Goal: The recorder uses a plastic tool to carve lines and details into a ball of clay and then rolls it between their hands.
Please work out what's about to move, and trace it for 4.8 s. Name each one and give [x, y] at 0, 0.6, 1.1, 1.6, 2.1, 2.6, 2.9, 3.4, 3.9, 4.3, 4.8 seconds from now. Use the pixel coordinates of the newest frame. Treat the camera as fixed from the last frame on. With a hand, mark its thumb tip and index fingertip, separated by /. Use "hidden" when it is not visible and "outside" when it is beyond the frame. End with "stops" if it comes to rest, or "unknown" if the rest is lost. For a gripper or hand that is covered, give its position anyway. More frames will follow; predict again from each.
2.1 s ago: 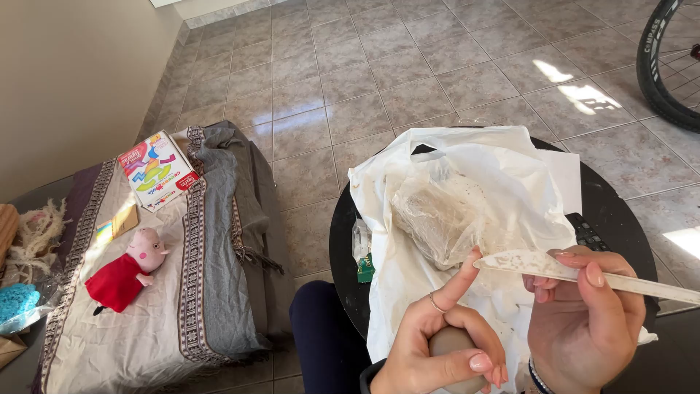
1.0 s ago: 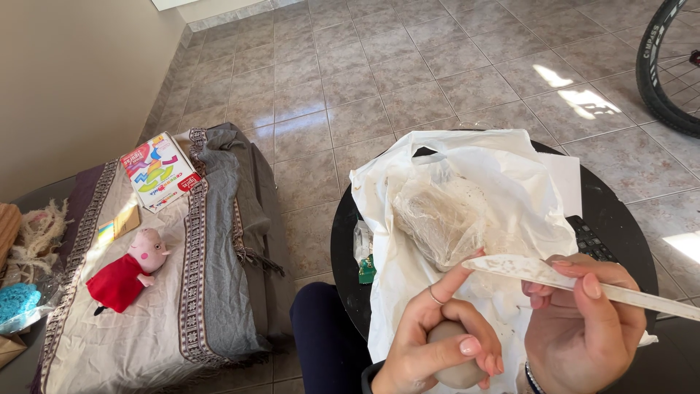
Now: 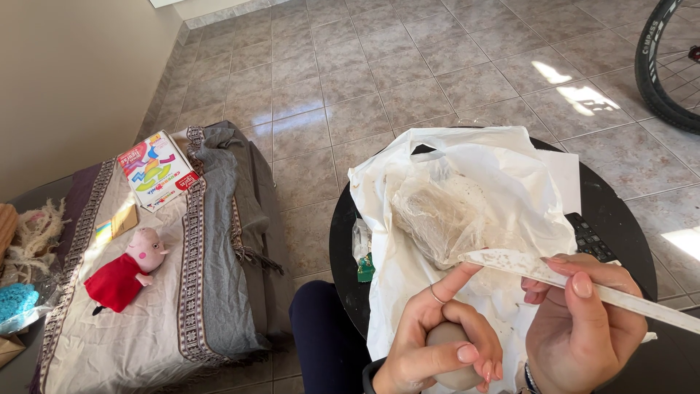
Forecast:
ball of grey clay: [455, 356] [456, 351] [440, 347] [449, 349] [468, 350] [472, 352] [470, 351] [479, 353] [478, 350] [469, 349] [460, 342]
white plastic sculpting knife: [585, 287] [576, 292] [544, 300] [552, 308] [565, 313] [587, 325] [588, 327] [581, 314] [560, 315] [542, 319] [544, 322]
left hand: [470, 354]/[476, 268] [464, 339]/[476, 256] [435, 327]/[446, 235] [446, 330]/[453, 240] [497, 338]/[462, 237] [503, 340]/[487, 248] [503, 342]/[487, 247] [519, 360]/[506, 258] [522, 347]/[490, 253] [507, 344]/[482, 253] [496, 329]/[470, 245]
right hand: [587, 278]/[563, 275] [565, 289]/[544, 277] [556, 302]/[518, 295] [636, 311]/[528, 315] [634, 313]/[534, 306] [647, 333]/[563, 323] [656, 336]/[560, 324] [662, 323]/[556, 315] [603, 346]/[536, 295] [566, 332]/[530, 310] [556, 328]/[533, 318]

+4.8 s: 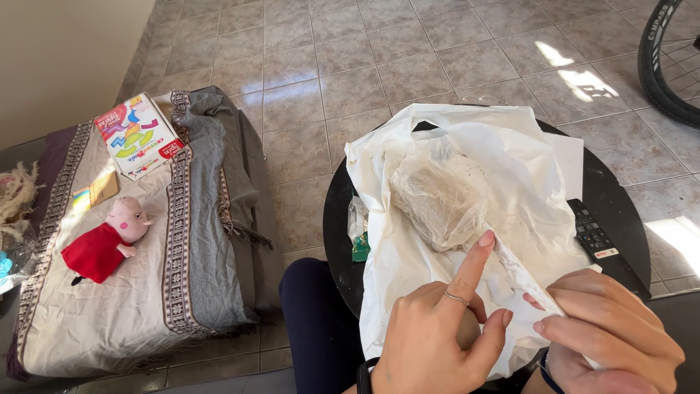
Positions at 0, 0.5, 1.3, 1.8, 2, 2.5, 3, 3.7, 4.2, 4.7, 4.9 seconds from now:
ball of grey clay: [466, 332] [473, 338] [466, 336] [414, 283] [404, 290] [412, 301] [433, 307] [440, 303] stops
white plastic sculpting knife: [558, 314] [571, 309] [565, 312] [610, 284] [595, 270] [603, 272] [579, 293] [555, 353] [551, 353] [555, 362] [557, 360]
left hand: [503, 319]/[481, 232] [515, 329]/[501, 240] [500, 326]/[493, 245] [378, 239]/[406, 209] [372, 252]/[390, 215] [381, 249]/[402, 276] [418, 261]/[419, 214] [426, 263]/[429, 220] [423, 261]/[429, 233] [418, 259]/[426, 233] [416, 259]/[422, 234]
right hand: [574, 322]/[544, 310] [573, 305]/[558, 307] [639, 369]/[542, 301] [647, 309]/[600, 295] [621, 280]/[576, 271] [591, 282]/[581, 261] [623, 305]/[591, 300] [574, 356]/[564, 330] [565, 357]/[551, 327] [578, 379]/[557, 348] [591, 373]/[571, 345]

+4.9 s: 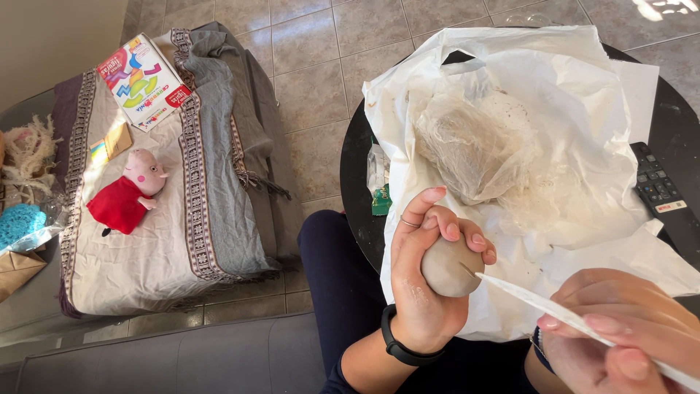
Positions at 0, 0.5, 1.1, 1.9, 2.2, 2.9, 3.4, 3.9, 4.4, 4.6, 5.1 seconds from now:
white plastic sculpting knife: [593, 332] [587, 323] [584, 323] [593, 316] [577, 327] [568, 332] [562, 335] [561, 336] [583, 325] [581, 324] [575, 325]
left hand: [432, 221]/[439, 193] [433, 220]/[440, 194] [432, 220]/[439, 194] [434, 221]/[439, 196] [435, 220]/[437, 202] [434, 219]/[438, 206] [435, 219]/[433, 207] [423, 217]/[423, 207] [434, 222]/[434, 214] [434, 221]/[432, 215] [427, 222]/[428, 215]
right hand: [635, 347]/[612, 316] [611, 322]/[595, 302] [603, 322]/[585, 294] [621, 310]/[609, 297] [592, 326]/[585, 299] [577, 325]/[566, 299] [581, 341]/[563, 314] [583, 348]/[562, 317] [609, 333]/[590, 301] [600, 330]/[585, 299] [588, 319]/[582, 295]

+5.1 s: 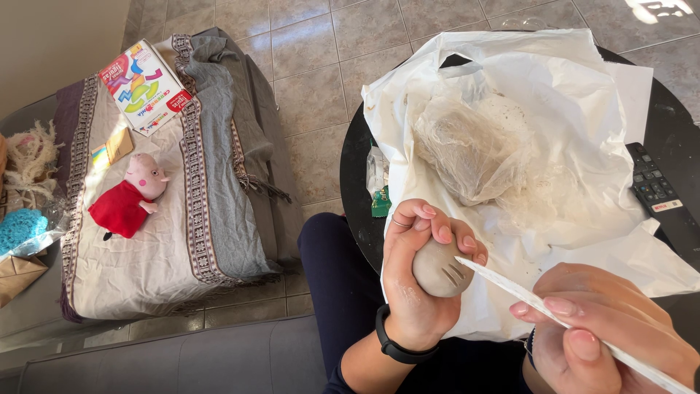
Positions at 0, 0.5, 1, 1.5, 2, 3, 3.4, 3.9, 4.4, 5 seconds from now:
ball of grey clay: [443, 266] [442, 263] [441, 263] [454, 243] [436, 233] [464, 279] [463, 284] [442, 263] [439, 262] [408, 266]
white plastic sculpting knife: [569, 323] [573, 325] [579, 331] [604, 315] [637, 311] [570, 352] [584, 348] [662, 285] [619, 288] [494, 312]
left hand: [424, 222]/[424, 215] [424, 221]/[422, 215] [421, 220]/[421, 215] [413, 230]/[428, 195] [392, 213]/[445, 177] [430, 269]/[470, 239] [425, 269]/[472, 243] [399, 237]/[448, 229] [392, 243]/[436, 224] [354, 287]/[383, 232]
right hand: [582, 316]/[575, 294] [585, 316]/[571, 297] [593, 324]/[576, 303] [699, 377]/[659, 330] [699, 393]/[637, 341] [612, 377]/[561, 348] [634, 382]/[574, 357] [681, 337]/[627, 317] [589, 306]/[568, 256] [466, 312]/[473, 317]

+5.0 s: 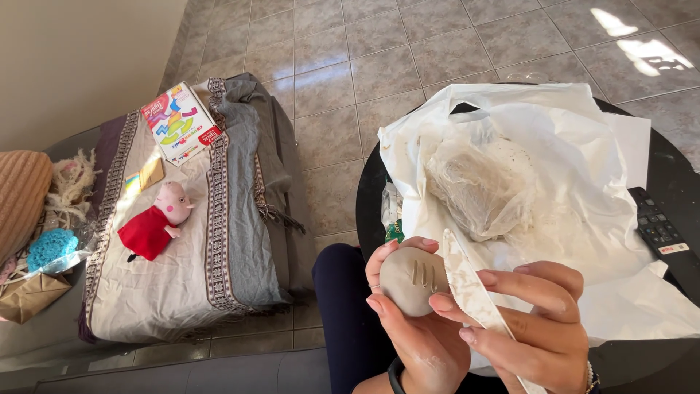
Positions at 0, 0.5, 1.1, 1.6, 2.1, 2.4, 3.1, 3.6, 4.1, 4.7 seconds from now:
ball of grey clay: [415, 280] [425, 287] [430, 286] [441, 293] [448, 291] [453, 290] [449, 279] [435, 274] [432, 277] [430, 278]
white plastic sculpting knife: [493, 324] [512, 309] [536, 302] [546, 299] [559, 301] [564, 297] [552, 293] [533, 295] [532, 295] [539, 302]
left hand: [364, 296]/[392, 248] [373, 304]/[402, 251] [378, 300]/[409, 250] [418, 321]/[413, 256] [427, 317]/[419, 253] [435, 314]/[425, 251] [399, 267]/[440, 240] [389, 264]/[426, 236] [384, 272]/[421, 242] [378, 268]/[421, 241]
right hand: [468, 324]/[473, 327] [479, 308]/[479, 308] [516, 317]/[503, 310] [488, 304]/[511, 301] [492, 299]/[523, 296] [497, 297]/[532, 294] [489, 277]/[518, 278] [495, 297]/[500, 290] [495, 299]/[503, 297] [510, 315]/[515, 322]

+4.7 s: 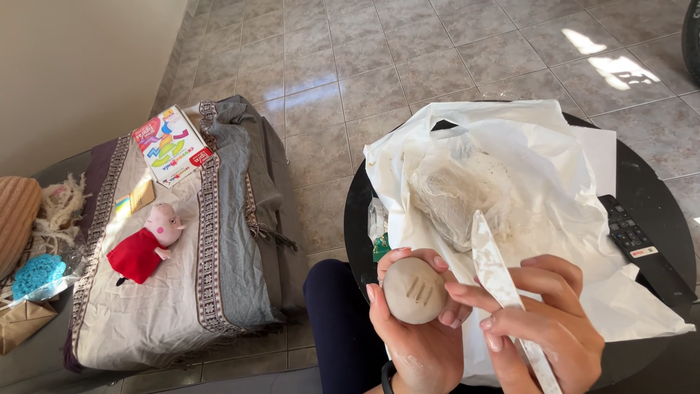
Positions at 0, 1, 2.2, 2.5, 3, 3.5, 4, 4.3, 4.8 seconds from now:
ball of grey clay: [415, 290] [417, 289] [391, 284] [387, 284] [422, 291] [417, 286] [415, 290] [417, 291] [421, 292]
white plastic sculpting knife: [514, 309] [499, 303] [469, 302] [482, 305] [598, 325] [567, 346] [551, 347] [553, 348] [556, 342]
left hand: [365, 282]/[406, 254] [369, 280]/[409, 254] [346, 288]/[377, 250] [341, 287]/[375, 253] [376, 282]/[412, 255] [381, 290]/[398, 252] [384, 298]/[397, 255] [385, 301]/[398, 258] [389, 300]/[402, 258]
right hand: [488, 323]/[494, 329] [485, 312]/[480, 316] [450, 302]/[449, 306] [470, 308]/[461, 316] [629, 365]/[583, 282] [624, 381]/[561, 341] [552, 368]/[531, 336] [558, 374]/[535, 338] [577, 370]/[542, 329]

